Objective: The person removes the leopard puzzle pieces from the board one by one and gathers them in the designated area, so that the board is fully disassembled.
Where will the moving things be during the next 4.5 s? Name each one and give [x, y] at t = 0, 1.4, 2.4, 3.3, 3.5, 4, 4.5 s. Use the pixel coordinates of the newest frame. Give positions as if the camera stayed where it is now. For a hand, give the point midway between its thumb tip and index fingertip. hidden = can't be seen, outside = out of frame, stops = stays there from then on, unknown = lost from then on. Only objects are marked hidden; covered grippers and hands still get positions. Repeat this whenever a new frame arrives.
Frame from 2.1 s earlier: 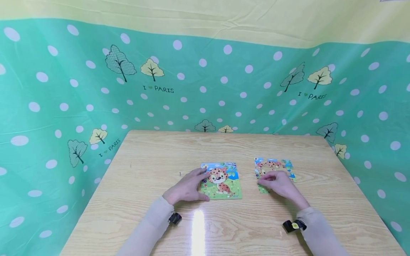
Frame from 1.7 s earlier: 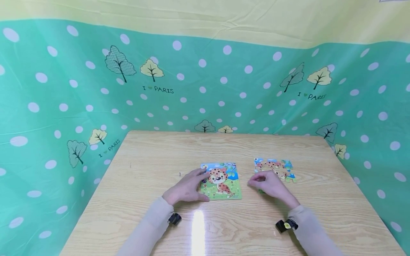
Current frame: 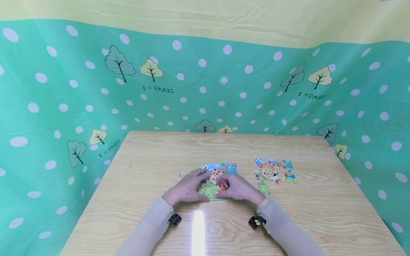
leopard body puzzle piece: [222, 190] [223, 191] [225, 189] [242, 188] [247, 187] [258, 186] [266, 186]
right hand: [214, 193] [219, 188] [225, 185] [241, 182] [246, 182] [258, 181] [266, 181]

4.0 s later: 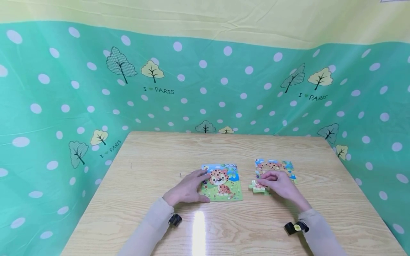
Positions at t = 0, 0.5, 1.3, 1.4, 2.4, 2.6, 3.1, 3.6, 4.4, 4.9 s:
leopard body puzzle piece: [258, 187] [266, 186] [281, 190] stops
right hand: [258, 182] [267, 182] [281, 185] [280, 185] [273, 181] [267, 182] [252, 182] [234, 188] [226, 191] [227, 187]

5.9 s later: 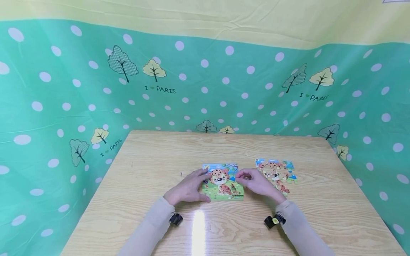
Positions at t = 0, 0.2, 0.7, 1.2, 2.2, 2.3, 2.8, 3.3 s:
green corner puzzle piece with leopard tail: [237, 189] [239, 189] [244, 188] [249, 187] [265, 187] [267, 187] [281, 185] [298, 188]
right hand: [234, 181] [236, 181] [241, 179] [246, 179] [262, 178] [265, 178] [279, 177] [295, 179]

